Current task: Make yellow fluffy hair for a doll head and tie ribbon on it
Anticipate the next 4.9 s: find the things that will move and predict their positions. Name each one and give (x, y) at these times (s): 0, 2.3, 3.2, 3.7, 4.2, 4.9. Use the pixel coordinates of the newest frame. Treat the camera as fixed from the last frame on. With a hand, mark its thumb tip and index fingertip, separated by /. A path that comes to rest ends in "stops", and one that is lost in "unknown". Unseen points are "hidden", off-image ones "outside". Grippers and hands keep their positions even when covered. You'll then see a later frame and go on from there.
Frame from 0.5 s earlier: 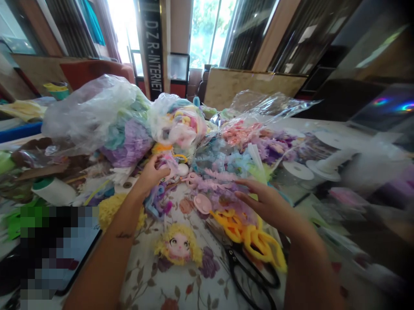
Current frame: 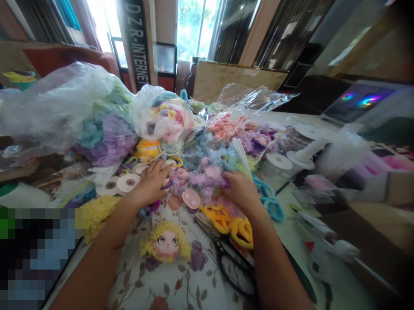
yellow ruffled ribbon: hidden hidden hidden (231, 166) (236, 163) (255, 159)
lilac ruffled ribbon bunch: (211, 180) (223, 207) (219, 207) (221, 207) stops
white ribbon strip: (241, 157) hidden (257, 169) (253, 167) (252, 195) (262, 192)
left hand: (165, 190)/(173, 166) (218, 201)/(238, 179) (215, 203)/(222, 187) (216, 204)/(222, 187) (215, 205)/(222, 187) (215, 199)/(224, 184)

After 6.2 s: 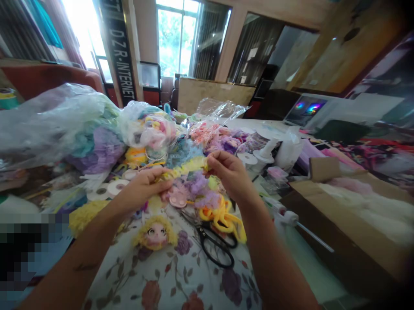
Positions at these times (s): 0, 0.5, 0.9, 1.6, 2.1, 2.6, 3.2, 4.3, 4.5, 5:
yellow ruffled ribbon: (186, 168) (159, 229) (155, 239) (167, 236) (175, 253) (168, 239) (157, 263) (171, 260) (173, 274) (188, 255)
left hand: (176, 181)/(176, 181) (141, 235)/(146, 220) (147, 247)/(152, 228) (143, 238)/(145, 227) (153, 257)/(164, 257) (161, 242)/(160, 241) (164, 245)/(154, 244) (150, 238)/(149, 241) (153, 242)/(151, 246) (135, 225)/(138, 218)
right hand: (205, 160)/(207, 166) (179, 221)/(182, 225) (151, 253)/(153, 243) (171, 237)/(179, 239) (178, 229)/(172, 216) (180, 239)/(167, 228) (164, 248)/(164, 241) (157, 266)/(164, 253) (155, 267)/(159, 252) (184, 222)/(190, 223)

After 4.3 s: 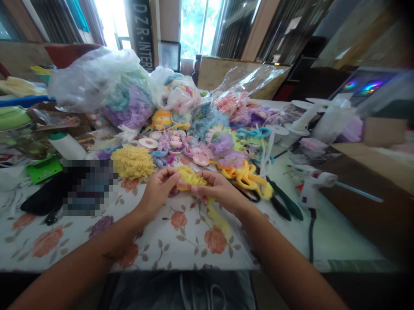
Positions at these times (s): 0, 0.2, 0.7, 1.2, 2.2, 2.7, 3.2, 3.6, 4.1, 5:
yellow ruffled ribbon: (202, 191) (204, 201) (218, 189) (234, 199) (219, 218) (216, 218) (214, 218) (213, 217) (212, 219) (208, 220)
left hand: (182, 174)/(180, 179) (185, 177)/(182, 182) (168, 163)/(169, 162) (188, 181)/(177, 173) (185, 177)/(193, 178) (188, 191)/(191, 172) (177, 175)/(179, 172) (176, 177)/(178, 178) (178, 179)/(180, 174) (183, 180)/(176, 164)
right hand: (191, 190)/(195, 186) (190, 189)/(190, 185) (215, 161)/(219, 167) (219, 160)/(226, 167) (186, 196)/(188, 175) (187, 187)/(202, 186) (185, 185)/(198, 181) (186, 183)/(196, 179) (184, 186)/(194, 179) (184, 182)/(192, 176)

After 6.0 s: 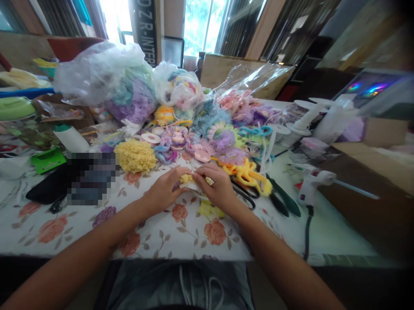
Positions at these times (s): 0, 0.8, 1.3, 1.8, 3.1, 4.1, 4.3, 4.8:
yellow-haired doll head: (188, 179) (189, 177) (191, 181) (188, 174) (191, 181) (174, 166) (183, 167) (177, 165)
yellow ruffled ribbon: (211, 208) (214, 219) (215, 221) (214, 220) (212, 221) (203, 217) stops
white hot glue gun: (314, 181) (314, 181) (314, 181) (314, 181) (314, 181) (314, 181) (319, 181) (276, 165)
left hand: (189, 188)/(192, 173) (190, 181)/(187, 170) (189, 185)/(193, 173) (188, 177)/(185, 166) (191, 186)/(190, 177) (173, 171)/(164, 159) (179, 173)/(173, 163) (173, 170)/(169, 159)
right hand: (194, 173)/(194, 180) (197, 168)/(196, 176) (198, 171)/(196, 178) (198, 168)/(195, 174) (195, 172)/(194, 177) (332, 193)/(331, 192) (299, 190)/(306, 198) (248, 179)/(247, 181)

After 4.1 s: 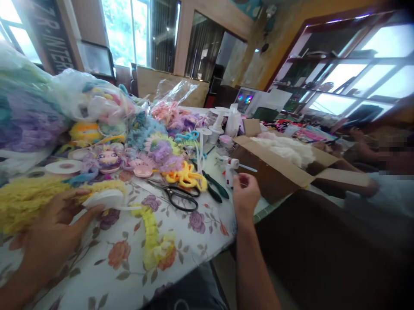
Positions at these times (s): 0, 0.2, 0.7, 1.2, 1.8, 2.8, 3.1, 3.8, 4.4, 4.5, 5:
yellow-haired doll head: (103, 195) (113, 194) (102, 194) (99, 196) (100, 198) (97, 200) stops
white hot glue gun: (230, 168) (232, 166) (188, 169) (144, 201) (142, 205) (144, 205) (143, 206) (141, 206) (145, 204) (144, 205) (142, 207)
left hand: (102, 203)/(87, 190) (107, 203)/(99, 193) (98, 203)/(89, 191) (95, 203)/(89, 188) (96, 205)/(90, 188) (97, 207)/(93, 192) (96, 207)/(91, 193) (91, 207)/(88, 197) (95, 208)/(87, 197) (97, 208)/(89, 197) (97, 209)/(92, 197)
right hand: (238, 174)/(238, 173) (224, 177)/(229, 181) (177, 187)/(177, 189) (135, 221)/(145, 242) (129, 225)/(134, 237) (133, 224)/(139, 237) (132, 225)/(140, 241) (127, 228)/(128, 226) (131, 223)/(133, 236) (132, 225)/(133, 236) (130, 226)/(136, 239)

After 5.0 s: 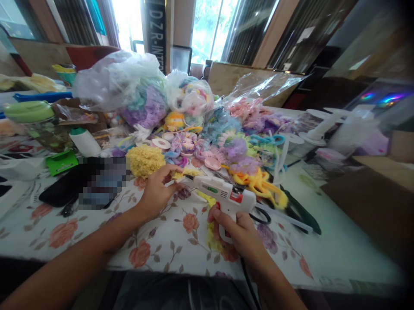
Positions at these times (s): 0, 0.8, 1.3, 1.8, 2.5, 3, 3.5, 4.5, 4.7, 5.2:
yellow-haired doll head: (186, 177) (185, 175) (184, 174) (185, 174) (184, 174) (183, 172) (182, 171) (183, 172) (182, 170) (175, 164)
white hot glue gun: (227, 197) (231, 196) (232, 195) (231, 196) (232, 196) (233, 195) (233, 195) (346, 194) (343, 190) (340, 194)
left hand: (185, 183)/(182, 172) (184, 180)/(179, 170) (182, 178)/(177, 168) (182, 178)/(177, 168) (182, 179)/(178, 169) (182, 178)/(175, 166) (183, 177)/(171, 165) (181, 180)/(171, 164) (182, 178)/(171, 164) (175, 170)/(163, 158)
right hand: (211, 208)/(211, 221) (213, 208)/(217, 229) (215, 206)/(218, 230) (214, 206)/(209, 215) (215, 206)/(216, 227) (216, 206)/(219, 228) (216, 206)/(219, 229) (324, 196)/(326, 202) (319, 195)/(320, 199) (220, 200)/(216, 204)

